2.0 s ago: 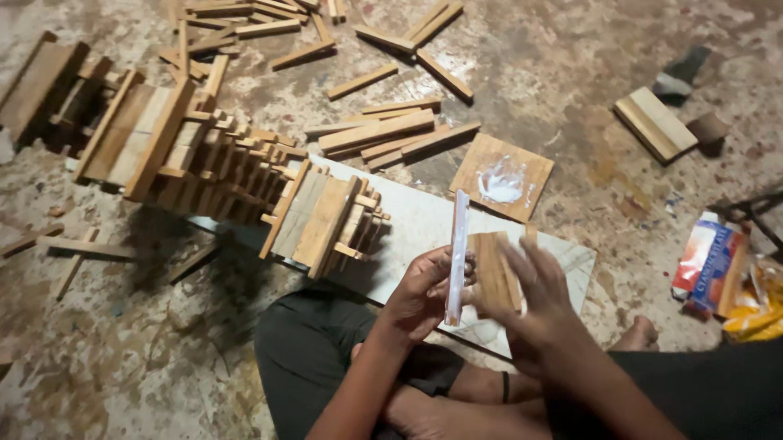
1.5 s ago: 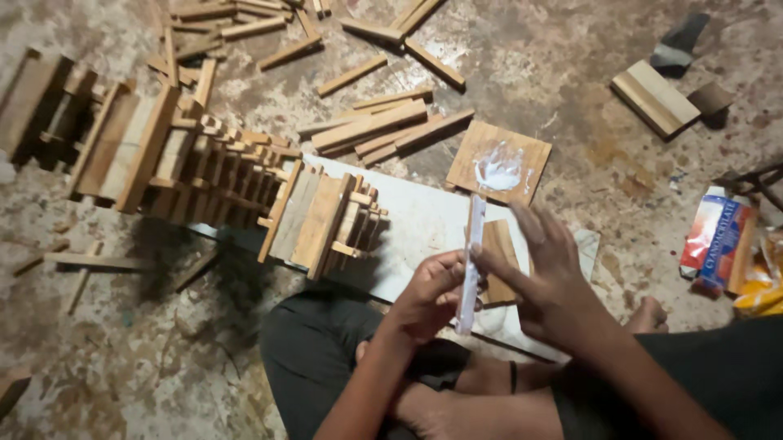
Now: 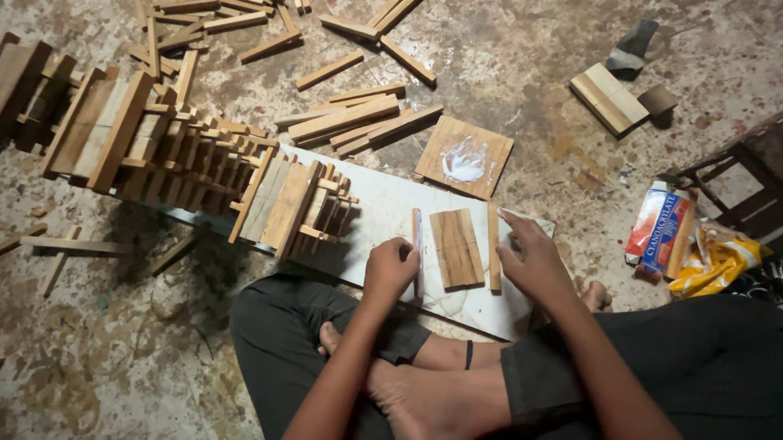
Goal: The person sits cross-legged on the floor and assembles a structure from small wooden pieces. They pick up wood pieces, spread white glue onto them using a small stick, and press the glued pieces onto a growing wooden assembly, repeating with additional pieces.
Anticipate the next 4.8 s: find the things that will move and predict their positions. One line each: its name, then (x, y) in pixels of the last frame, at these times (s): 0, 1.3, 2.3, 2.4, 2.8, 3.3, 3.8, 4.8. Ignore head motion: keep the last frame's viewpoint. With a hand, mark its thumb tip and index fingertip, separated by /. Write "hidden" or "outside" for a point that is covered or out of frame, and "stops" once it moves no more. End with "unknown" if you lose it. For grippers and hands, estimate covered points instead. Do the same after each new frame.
thin glue-coated wooden strip: (417, 254) (434, 256) stops
left hand: (415, 252)/(410, 250) (436, 254)/(427, 254) (434, 256)/(428, 256) (435, 256)/(428, 257) (435, 257)/(428, 259) (435, 255)/(429, 255) (435, 254)/(428, 255) (426, 237)/(420, 235)
right hand: (500, 249)/(503, 211) (477, 273)/(474, 217) (489, 273)/(465, 221) (490, 273)/(464, 221) (490, 275)/(463, 223) (485, 267)/(475, 213) (485, 255)/(488, 211) (496, 240)/(518, 200)

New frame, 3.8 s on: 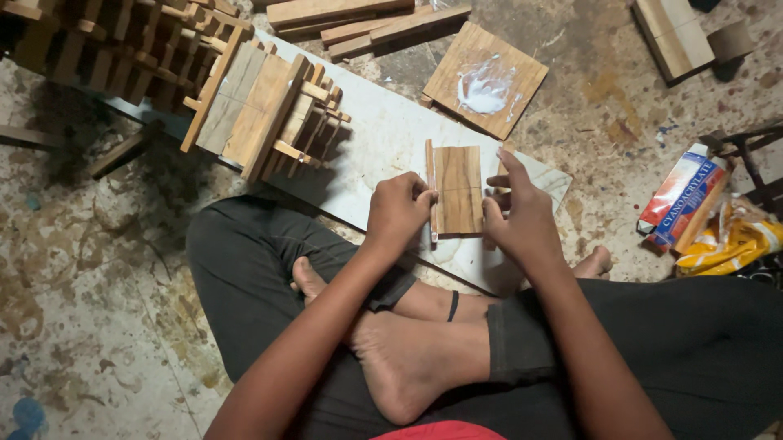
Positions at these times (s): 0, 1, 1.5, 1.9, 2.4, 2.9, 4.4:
thin wooden strip: (500, 186) (500, 187) (456, 193) (431, 170) (404, 151) (434, 96) (405, 110)
left hand: (434, 192)/(424, 192) (428, 171)/(420, 168) (458, 182)/(458, 172) (431, 163)/(441, 156) (403, 150)/(414, 146) (428, 85)/(441, 94) outside
right hand: (490, 201)/(504, 150) (506, 185)/(540, 141) (470, 202)/(496, 146) (499, 153)/(525, 109) (469, 144)/(500, 102) (568, 78)/(517, 69) (544, 88)/(536, 80)

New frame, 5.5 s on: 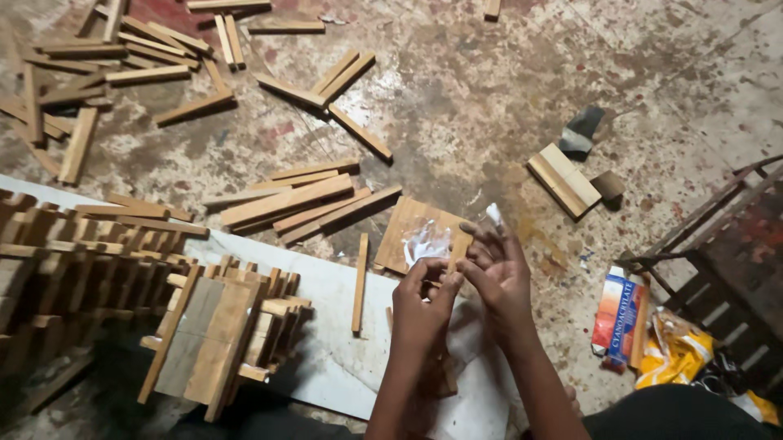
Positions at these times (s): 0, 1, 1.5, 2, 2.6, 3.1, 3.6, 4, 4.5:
wooden strip: (455, 263) (469, 264) (447, 250) (466, 260) (496, 274) (505, 288) (460, 267) (478, 280) (532, 411)
left hand: (456, 277)/(450, 269) (453, 266)/(470, 272) (438, 255)/(460, 266) (451, 265)/(482, 269) (489, 280)/(508, 292) (492, 288)/(516, 301) (449, 271)/(474, 277) (467, 280)/(487, 288) (512, 378)/(546, 396)
right hand: (464, 265)/(493, 212) (554, 275)/(484, 271) (507, 271)/(448, 288) (527, 264)/(475, 264) (568, 250)/(506, 253) (593, 247)/(527, 229) (533, 276)/(470, 264) (532, 283)/(497, 245) outside/(583, 328)

